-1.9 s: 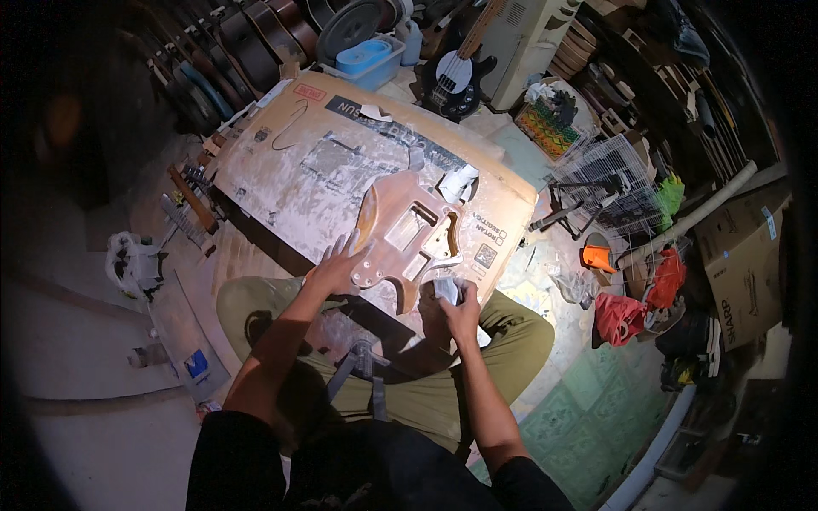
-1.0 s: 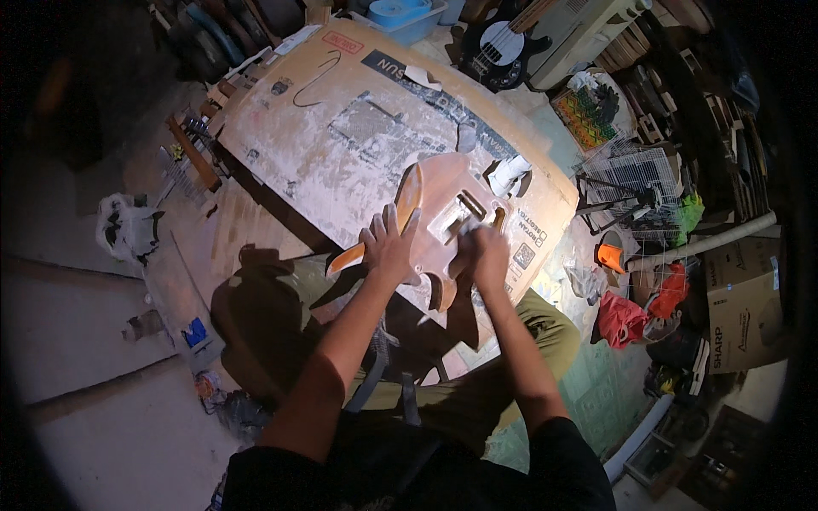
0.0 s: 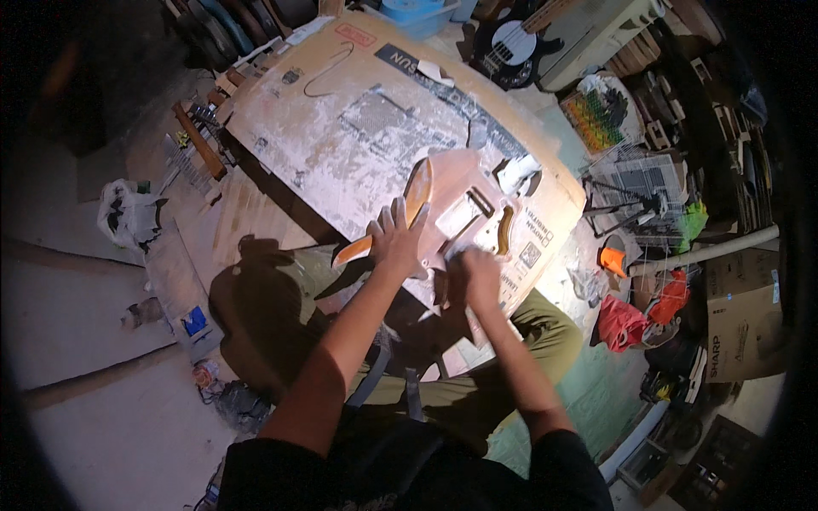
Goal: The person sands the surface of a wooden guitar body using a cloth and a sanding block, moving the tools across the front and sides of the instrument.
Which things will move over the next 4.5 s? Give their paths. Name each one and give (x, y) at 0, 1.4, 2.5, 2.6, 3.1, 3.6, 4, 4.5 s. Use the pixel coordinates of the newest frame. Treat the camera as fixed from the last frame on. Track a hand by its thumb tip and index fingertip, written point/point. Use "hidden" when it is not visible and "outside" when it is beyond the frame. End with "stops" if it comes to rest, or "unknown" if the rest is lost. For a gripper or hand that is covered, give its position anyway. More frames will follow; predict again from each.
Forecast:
wooden guitar body: (449, 215) (449, 214) (463, 232) stops
sanding block wrapped in gray-white sandpaper: (458, 253) (446, 259) (512, 293) (513, 292) (510, 293) (509, 293) (514, 295) (517, 295)
left hand: (420, 277)/(423, 207) (422, 274)/(425, 203) (442, 325)/(426, 278) (438, 332)/(440, 284) (430, 248)/(420, 197) (449, 219)/(434, 166) (496, 249)/(498, 194) (442, 322)/(457, 289)
right hand: (464, 266)/(462, 256) (457, 278)/(456, 261) (512, 291)/(519, 290) (511, 291)/(518, 289) (510, 292)/(514, 289) (511, 295)/(512, 290) (515, 298)/(515, 291) (520, 295)/(522, 289)

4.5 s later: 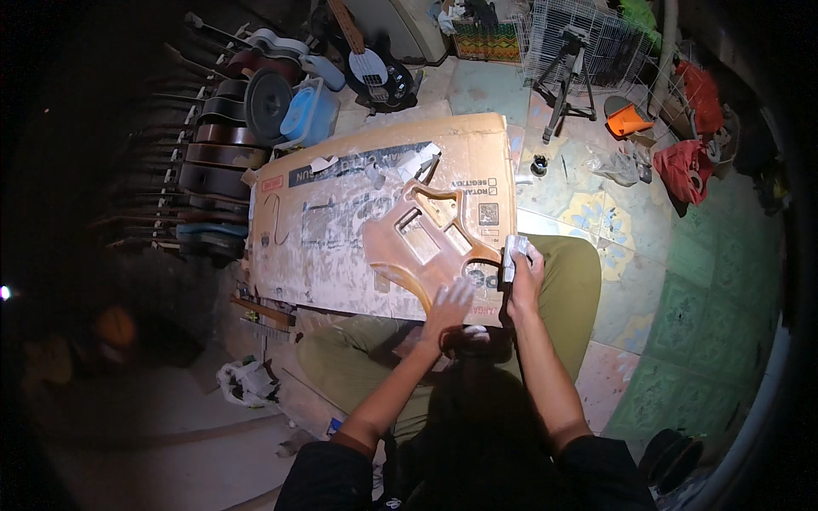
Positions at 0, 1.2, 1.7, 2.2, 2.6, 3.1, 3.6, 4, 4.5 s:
sanding block wrapped in gray-white sandpaper: (515, 253) (522, 251) (519, 252) (517, 252) (520, 250) (492, 265) (485, 281) (473, 283) (473, 284)
left hand: (477, 323)/(470, 288) (434, 303)/(405, 274) (460, 330)/(452, 289) (422, 301)/(417, 248) (429, 303)/(414, 252) (464, 264)/(425, 256) (467, 284)/(461, 268) (459, 285)/(450, 274) (460, 283)/(455, 271)
right hand: (514, 251)/(519, 243) (515, 253)/(526, 244) (515, 252)/(526, 245) (512, 254)/(521, 246) (512, 255)/(531, 242) (495, 258)/(491, 251) (489, 266)/(470, 267) (484, 266)/(466, 265) (487, 268)/(464, 277)

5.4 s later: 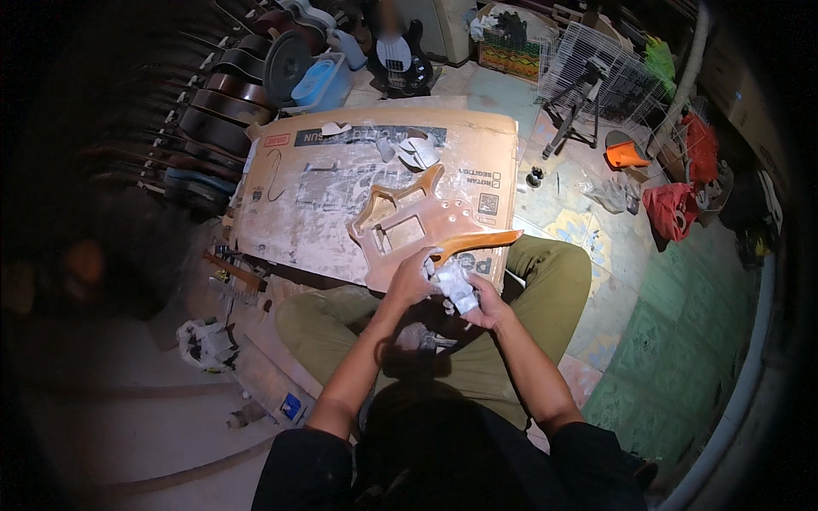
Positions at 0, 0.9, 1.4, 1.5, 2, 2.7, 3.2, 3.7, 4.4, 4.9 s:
wooden guitar body: (415, 230) (412, 231) (400, 233) (402, 234) (402, 231) (399, 232) (399, 237) (405, 238) (403, 235) (411, 239)
sanding block wrapped in gray-white sandpaper: (454, 284) (464, 260) (466, 256) (468, 256) (468, 257) (469, 257) (472, 258) (478, 259) (471, 255) (491, 254)
left hand: (444, 284)/(439, 250) (417, 293)/(406, 248) (425, 267)/(397, 243) (423, 265)/(399, 244) (421, 271)/(393, 248) (404, 270)/(384, 249) (361, 268)/(330, 267) (359, 264)/(350, 262) (378, 258)/(346, 266) (379, 256)/(354, 243)
right hand: (464, 272)/(441, 274) (459, 266)/(464, 253) (462, 261)/(468, 249) (464, 261)/(470, 249) (464, 263)/(470, 251) (465, 262)/(469, 250) (468, 263)/(473, 252) (476, 264)/(479, 254) (466, 260)/(471, 248) (485, 259)/(492, 247)

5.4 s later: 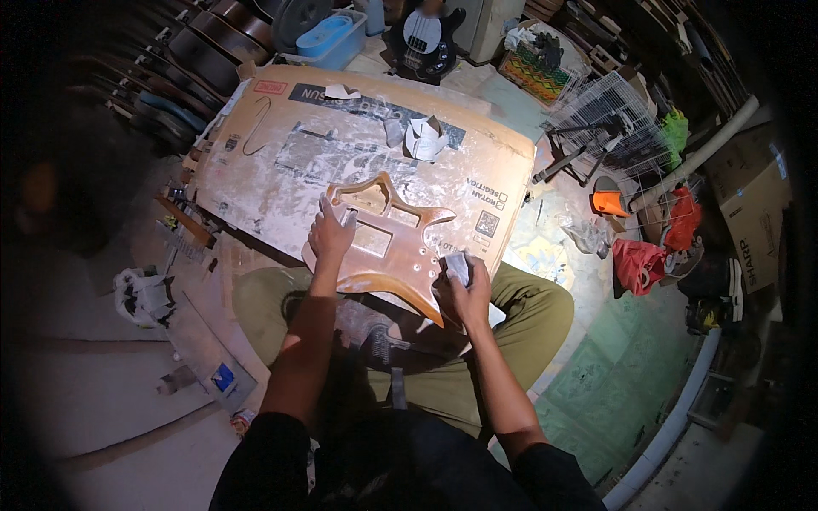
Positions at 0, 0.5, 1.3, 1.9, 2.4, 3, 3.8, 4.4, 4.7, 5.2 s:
sanding block wrapped in gray-white sandpaper: (456, 268) (437, 227) (457, 209) (443, 209) (423, 242) (431, 230) (427, 230) (426, 235) (426, 241) (431, 211)
left hand: (354, 217)/(321, 196) (394, 220)/(366, 202) (401, 226)/(374, 210) (393, 224)/(368, 210) stops
right hand: (452, 274)/(465, 258) (433, 243)/(434, 226) (449, 224)/(451, 213) (430, 231)/(431, 220) (418, 250)/(419, 239) (422, 249)/(424, 237) (420, 243)/(423, 231) (419, 241)/(421, 228) (419, 250)/(421, 236) (422, 229)/(424, 216)

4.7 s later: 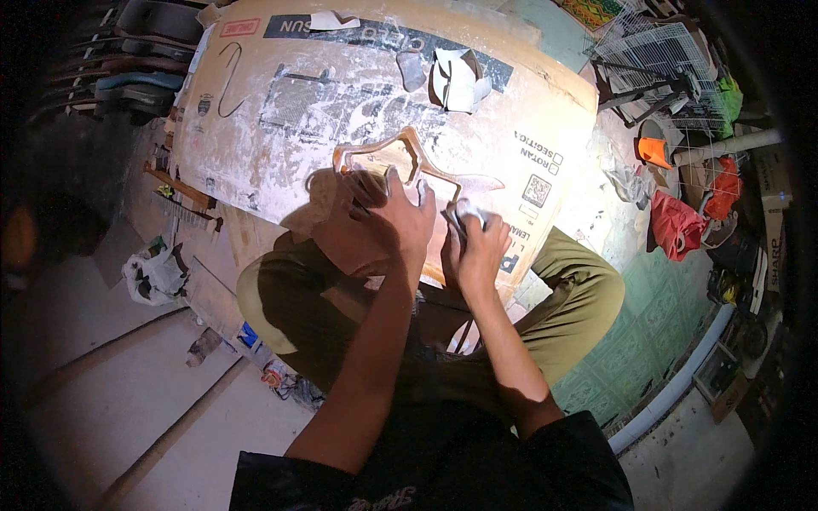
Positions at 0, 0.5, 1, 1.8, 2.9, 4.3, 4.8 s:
sanding block wrapped in gray-white sandpaper: (468, 212) (475, 173) (476, 196) (491, 182) (471, 187) (472, 183) (530, 170)
left hand: (427, 188)/(388, 165) (425, 188)/(388, 166) (421, 186)/(392, 164) (427, 186)/(407, 163) (426, 183)/(401, 161) stops
right hand: (459, 222)/(462, 206) (463, 195)/(466, 180) (463, 209)/(468, 197) (473, 202)/(478, 190) (472, 200)/(474, 188) (465, 198)/(467, 187) (522, 180)/(537, 167)

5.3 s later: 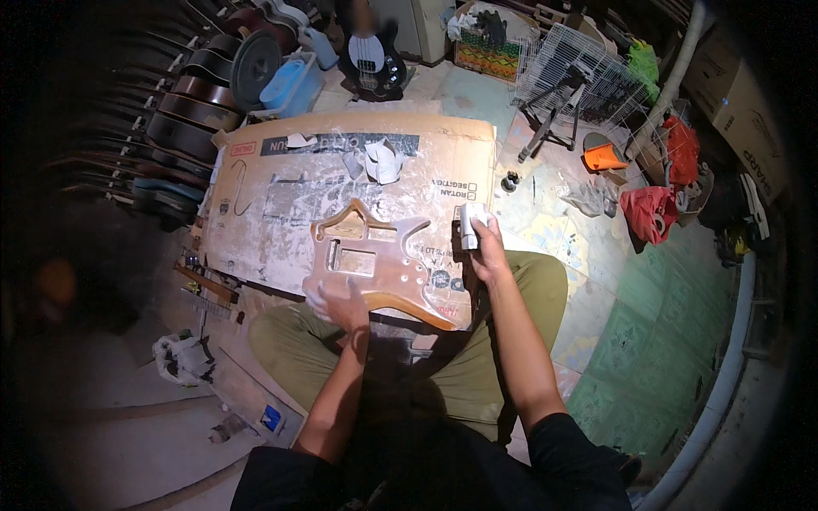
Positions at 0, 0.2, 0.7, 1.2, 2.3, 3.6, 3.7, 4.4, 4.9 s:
wooden guitar body: (366, 262) (368, 259) (371, 245) stops
sanding block wrapped in gray-white sandpaper: (470, 225) (447, 211) (450, 221) (440, 281) (413, 267) (412, 273) (427, 301) (425, 296) (416, 251)
left hand: (346, 281)/(316, 285) (333, 280)/(306, 297) (300, 231)/(290, 238) (371, 209)/(352, 191) (372, 225)/(348, 204) stops
right hand: (468, 219)/(471, 209) (440, 209)/(442, 197) (449, 217)/(452, 207) (442, 275)/(447, 268) (418, 290)/(410, 276) (417, 296)/(411, 282) (423, 310)/(417, 296) (423, 304)/(418, 290) (418, 264)/(416, 253)

